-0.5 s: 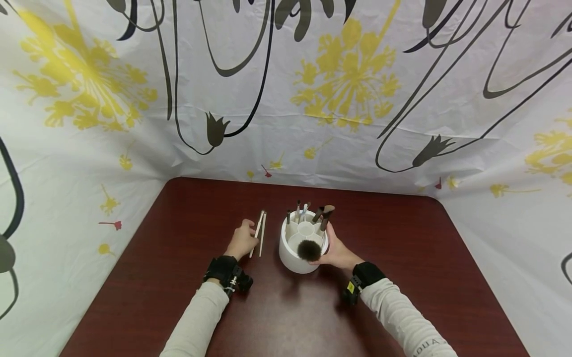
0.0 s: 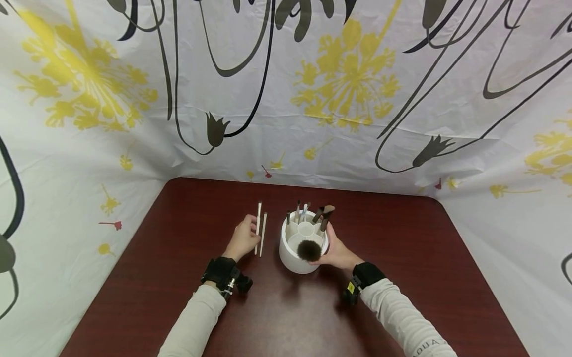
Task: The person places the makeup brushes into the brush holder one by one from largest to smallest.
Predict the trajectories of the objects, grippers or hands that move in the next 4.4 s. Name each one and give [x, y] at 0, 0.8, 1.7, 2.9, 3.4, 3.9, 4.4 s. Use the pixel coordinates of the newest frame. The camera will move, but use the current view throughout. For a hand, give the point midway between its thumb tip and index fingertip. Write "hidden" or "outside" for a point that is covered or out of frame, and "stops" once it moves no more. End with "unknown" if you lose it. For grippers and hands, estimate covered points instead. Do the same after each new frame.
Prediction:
slim white makeup brush: [257, 228] [273, 214] [279, 211] [287, 224] stops
left hand: [260, 230] [275, 218] [283, 212] [288, 219] [280, 216] [270, 220] [268, 226]

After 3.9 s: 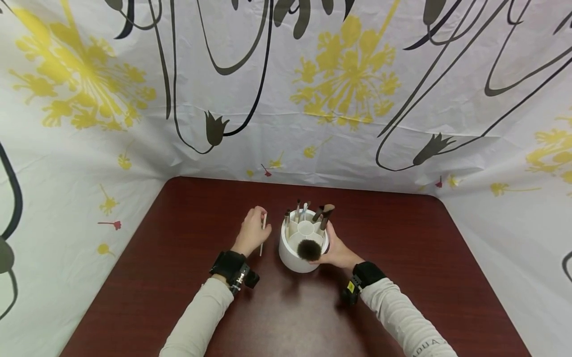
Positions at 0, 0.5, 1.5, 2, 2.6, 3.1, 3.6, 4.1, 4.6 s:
thin white makeup brush with small brown tip: [263, 233] [263, 233] [262, 233] [261, 232] [263, 228] [267, 225] [272, 222] [274, 219] [277, 214]
left hand: [270, 220] [267, 225] [265, 232] [265, 234] [266, 228] [271, 225] [274, 224] [277, 221] [279, 217]

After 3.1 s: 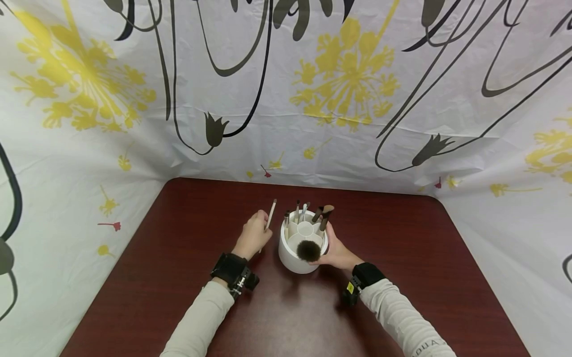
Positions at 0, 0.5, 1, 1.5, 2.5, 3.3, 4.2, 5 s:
thin white makeup brush with small brown tip: [267, 225] [271, 222] [274, 218] [279, 214] [281, 210] [281, 209] [282, 220] [288, 228]
left hand: [270, 226] [274, 224] [276, 221] [279, 217] [282, 214] [284, 216] [284, 221] [284, 224]

